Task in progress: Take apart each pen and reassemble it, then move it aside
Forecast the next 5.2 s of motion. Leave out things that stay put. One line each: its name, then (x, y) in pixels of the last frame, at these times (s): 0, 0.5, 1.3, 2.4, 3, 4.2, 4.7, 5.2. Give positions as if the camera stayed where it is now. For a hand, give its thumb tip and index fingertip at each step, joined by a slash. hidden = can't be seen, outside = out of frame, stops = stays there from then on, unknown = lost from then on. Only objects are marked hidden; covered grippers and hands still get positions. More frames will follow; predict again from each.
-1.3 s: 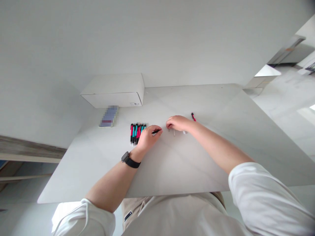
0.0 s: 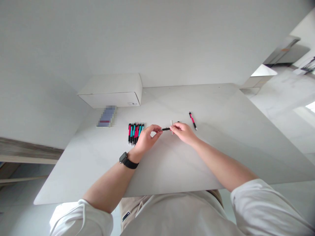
silver pen tip: (160, 130) (160, 130) (160, 130) (155, 129) stops
left hand: (161, 132)/(161, 129) (161, 131)/(159, 131) (161, 132)/(160, 131) (156, 129)/(157, 129) (153, 131)/(155, 129) (150, 129)/(153, 119) (159, 134)/(162, 127) (164, 142)/(168, 140)
right hand: (171, 127)/(172, 132) (169, 131)/(169, 130) (168, 132)/(168, 130) (171, 129)/(171, 127) (173, 127)/(170, 126) (161, 128)/(160, 127) (171, 123)/(167, 120) (171, 144)/(170, 144)

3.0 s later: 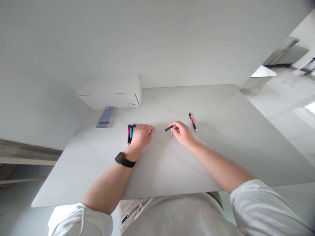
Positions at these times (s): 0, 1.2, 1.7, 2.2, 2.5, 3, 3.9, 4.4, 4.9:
black pen grip section: (169, 128) (161, 131) (160, 130) (160, 130) (160, 130) (160, 130) (160, 130) (158, 130) (167, 127)
left hand: (152, 132)/(155, 130) (150, 131)/(153, 120) (159, 135)/(161, 128) (163, 143)/(168, 141) (164, 145)/(168, 144) (159, 136)/(162, 133) (155, 130)/(155, 130) (152, 127)/(152, 126) (157, 130)/(157, 129)
right hand: (173, 128)/(170, 127) (161, 129)/(160, 128) (170, 124)/(166, 122) (171, 146)/(170, 146) (173, 146)/(172, 146) (172, 146)/(172, 147) (168, 132)/(165, 133) (161, 128)/(158, 130) (171, 129)/(167, 127)

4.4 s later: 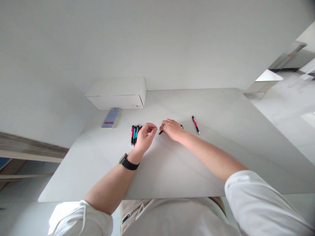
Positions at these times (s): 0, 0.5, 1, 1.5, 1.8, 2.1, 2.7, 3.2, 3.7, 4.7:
black pen grip section: (161, 132) (170, 129) (172, 128) (173, 127) (170, 129) stops
silver pen tip: (156, 128) (161, 131) (166, 130) stops
left hand: (156, 129)/(155, 128) (160, 131)/(160, 130) (167, 130)/(165, 130) stops
right hand: (164, 130)/(161, 131) (174, 131)/(170, 129) (177, 130)/(175, 128) (178, 129)/(175, 127) (176, 131)/(173, 129) (175, 131)/(172, 129) (175, 132)/(172, 131) stops

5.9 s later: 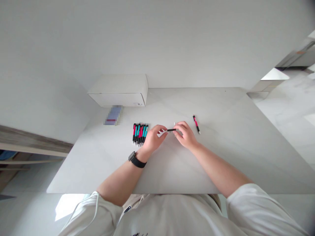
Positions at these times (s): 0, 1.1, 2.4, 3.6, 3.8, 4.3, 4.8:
black pen grip section: (171, 130) (167, 128) (168, 131) (165, 128) stops
thin white pen refill: (175, 125) (175, 125) (175, 125) (172, 141) (172, 144) (172, 140) (179, 123)
right hand: (175, 131)/(173, 130) (174, 131)/(173, 130) (175, 132)/(170, 128) (177, 141)/(176, 138) (176, 142)/(175, 139) (176, 142)/(175, 139) (179, 124)/(178, 121)

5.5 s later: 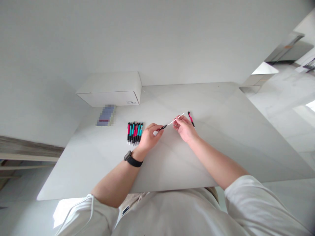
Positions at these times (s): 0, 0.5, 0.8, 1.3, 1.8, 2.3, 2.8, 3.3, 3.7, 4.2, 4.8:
black pen grip section: (163, 127) (164, 128) (164, 128) (164, 127) (165, 132) (166, 136) stops
thin white pen refill: (176, 119) (173, 121) (170, 124) (170, 124) (174, 130) (173, 137) stops
white pen barrel with black clicker: (178, 124) (178, 124) (178, 124) (178, 124) (178, 124) (178, 124) (174, 121) (167, 130) (161, 124) (163, 126) (166, 127)
left hand: (163, 131)/(164, 128) (163, 131)/(165, 128) (163, 131)/(165, 128) (163, 130)/(165, 127) (164, 133)/(166, 131) (164, 137)/(167, 133) (161, 131)/(162, 122) (165, 133)/(166, 130) (161, 128)/(163, 126) (162, 130)/(163, 127) (162, 131)/(165, 129)
right hand: (177, 119)/(178, 119) (174, 122)/(173, 122) (171, 125)/(168, 125) (174, 123)/(171, 122) (183, 117)/(185, 112) (179, 126)/(179, 120) (179, 124)/(175, 119) (171, 131)/(165, 128) (179, 125)/(174, 122) (174, 126)/(172, 126) (174, 124)/(172, 124)

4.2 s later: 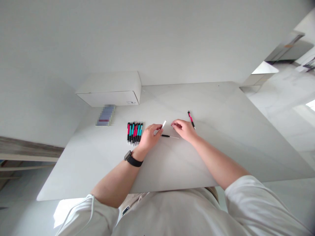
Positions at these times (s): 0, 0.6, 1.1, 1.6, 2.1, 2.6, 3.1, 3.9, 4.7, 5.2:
black pen grip section: (166, 136) (166, 136) (166, 136) (166, 136) (166, 133) (160, 126) (160, 126) (162, 129) stops
thin white pen refill: (174, 137) (174, 137) (174, 137) (174, 137) (174, 133) (166, 121) (167, 122) hidden hidden hidden
white pen barrel with black clicker: (163, 126) (166, 127) (167, 127) (169, 128) (180, 117) (178, 122) (178, 122) (171, 128) stops
left hand: (162, 130)/(163, 127) (162, 131)/(165, 128) (162, 131)/(165, 128) (164, 132)/(167, 126) (165, 134)/(167, 133) (160, 127)/(160, 126) (159, 128)/(160, 126) (162, 130)/(163, 129) stops
right hand: (174, 125)/(172, 125) (174, 123)/(172, 124) (172, 126)/(171, 122) (171, 129)/(169, 128) (182, 116)/(181, 117) (175, 123)/(175, 121) (176, 123)/(174, 120) (172, 129)/(168, 128) stops

